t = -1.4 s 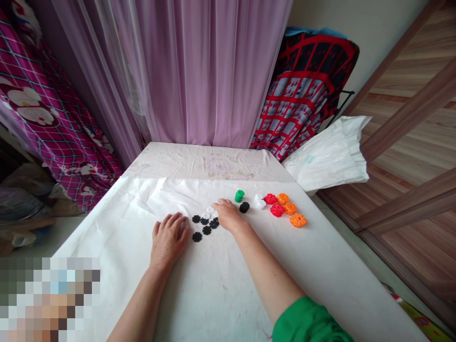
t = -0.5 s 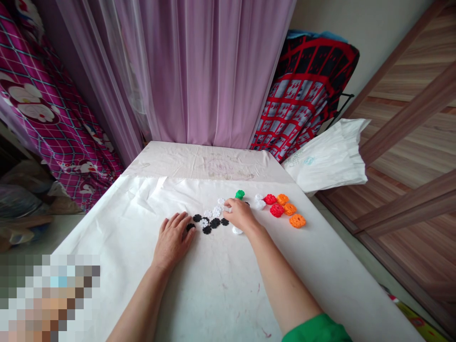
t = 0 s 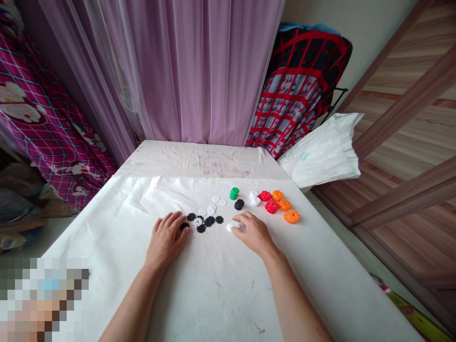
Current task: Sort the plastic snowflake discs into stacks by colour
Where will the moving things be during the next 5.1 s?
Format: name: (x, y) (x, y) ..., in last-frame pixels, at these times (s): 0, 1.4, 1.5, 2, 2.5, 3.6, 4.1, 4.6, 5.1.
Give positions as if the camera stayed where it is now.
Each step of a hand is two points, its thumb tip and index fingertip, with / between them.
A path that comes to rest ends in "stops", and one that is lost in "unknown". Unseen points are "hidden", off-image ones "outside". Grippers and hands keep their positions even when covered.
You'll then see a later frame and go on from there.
white snowflake disc: (222, 201) (222, 201) (222, 200) (234, 211) (233, 224) hidden hidden hidden hidden
white snowflake disc: (216, 199) (216, 199) (216, 199) (216, 199) (216, 199) (215, 200) (236, 224) (233, 224) hidden
right hand: (235, 228)/(232, 222) (226, 204)/(221, 201) (225, 204)/(221, 200) (230, 215)/(229, 202) (235, 228)/(229, 214) (216, 203)/(214, 197) (239, 227)/(233, 222) (238, 232)/(232, 226) (232, 240)/(226, 235)

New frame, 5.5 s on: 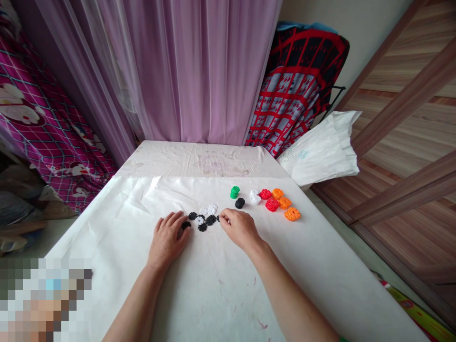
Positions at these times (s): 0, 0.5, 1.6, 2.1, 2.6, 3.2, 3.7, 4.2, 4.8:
white snowflake disc: (212, 209) (209, 208) (234, 220) hidden hidden hidden hidden hidden hidden
white snowflake disc: hidden hidden (212, 207) (212, 207) (214, 207) (229, 205) (235, 221) hidden hidden
right hand: (224, 219)/(219, 220) (208, 213)/(210, 207) (234, 225)/(232, 218) (234, 228)/(227, 221) (218, 210)/(214, 205) (227, 209)/(224, 203) (236, 224)/(231, 215) (230, 210)/(223, 207) (206, 214)/(200, 205)

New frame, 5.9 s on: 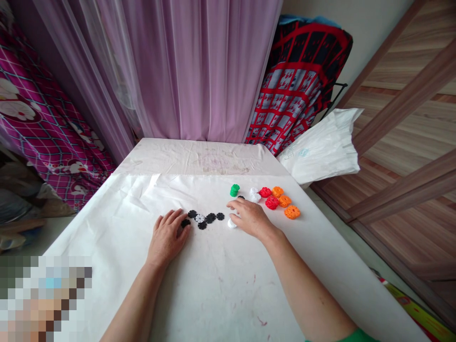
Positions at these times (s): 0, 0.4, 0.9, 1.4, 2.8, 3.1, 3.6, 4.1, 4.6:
stack of white snowflake discs: (232, 223) (232, 223) (232, 223) (232, 223) (262, 208) stops
white snowflake disc: (200, 218) (200, 218) (208, 215) (236, 218) hidden hidden hidden hidden hidden
right hand: (231, 215)/(225, 209) (200, 223)/(198, 215) (210, 218)/(206, 211) (236, 222)/(233, 217) (261, 209)/(266, 200) (258, 209)/(266, 202) (261, 211)/(267, 205) (264, 221)/(261, 215) (259, 210)/(265, 204)

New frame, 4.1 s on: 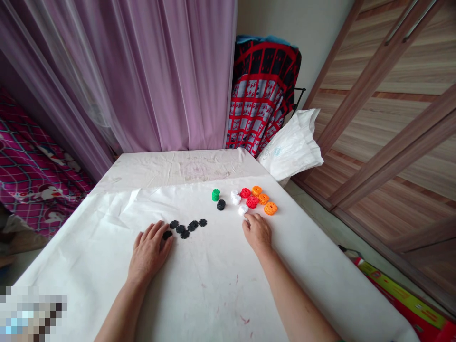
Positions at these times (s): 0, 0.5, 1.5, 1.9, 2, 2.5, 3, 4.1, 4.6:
right hand: (247, 221)/(244, 216) (241, 212)/(246, 206) (248, 220)/(242, 215) (246, 217)/(241, 212) (245, 217)/(241, 211) (245, 215)/(240, 212) (235, 214)/(233, 210) (246, 213)/(245, 211) (245, 212)/(244, 212)

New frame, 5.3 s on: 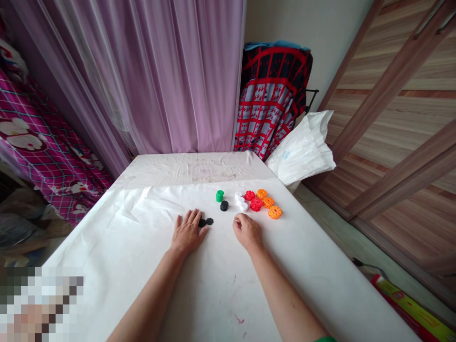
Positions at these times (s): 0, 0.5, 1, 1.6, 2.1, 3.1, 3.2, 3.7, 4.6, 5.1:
black snowflake disc: (209, 221) (210, 221) (222, 204) (226, 204) (224, 204) (224, 204) (224, 204) (224, 204) hidden hidden
black snowflake disc: (202, 223) (202, 223) (202, 223) (202, 223) (202, 223) (202, 223) (202, 223) (203, 221) (224, 203) (224, 203)
left hand: (206, 226)/(201, 212) (162, 221)/(160, 214) (165, 221)/(163, 213) stops
right hand: (237, 222)/(234, 220) (210, 225)/(210, 221) (224, 210)/(223, 206) (227, 206)/(228, 197) (224, 206)/(228, 198) (222, 209)/(220, 207) (214, 217)/(213, 216) (206, 227)/(204, 222) (227, 204)/(227, 203) (222, 207)/(220, 208)

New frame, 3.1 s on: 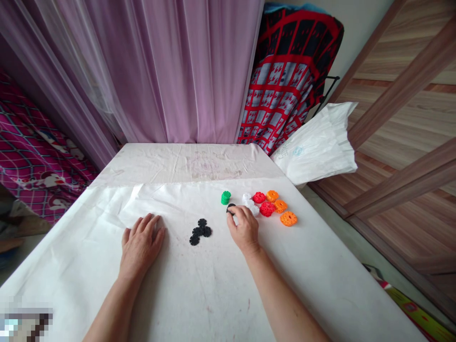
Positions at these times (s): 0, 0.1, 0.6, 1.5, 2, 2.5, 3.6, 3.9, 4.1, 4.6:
black snowflake disc: (207, 231) (207, 231) (207, 231) (232, 208) (231, 207) (231, 207) hidden hidden hidden hidden
black snowflake disc: hidden hidden hidden (203, 229) (203, 229) (204, 231) (232, 207) stops
right hand: (229, 214)/(226, 212) (219, 224)/(218, 222) (209, 234)/(207, 229) (234, 208)/(234, 206) (230, 212)/(226, 213) (205, 233)/(201, 229) (235, 209)/(238, 205) (227, 216)/(224, 216) (211, 231)/(210, 231) (216, 226)/(216, 218)

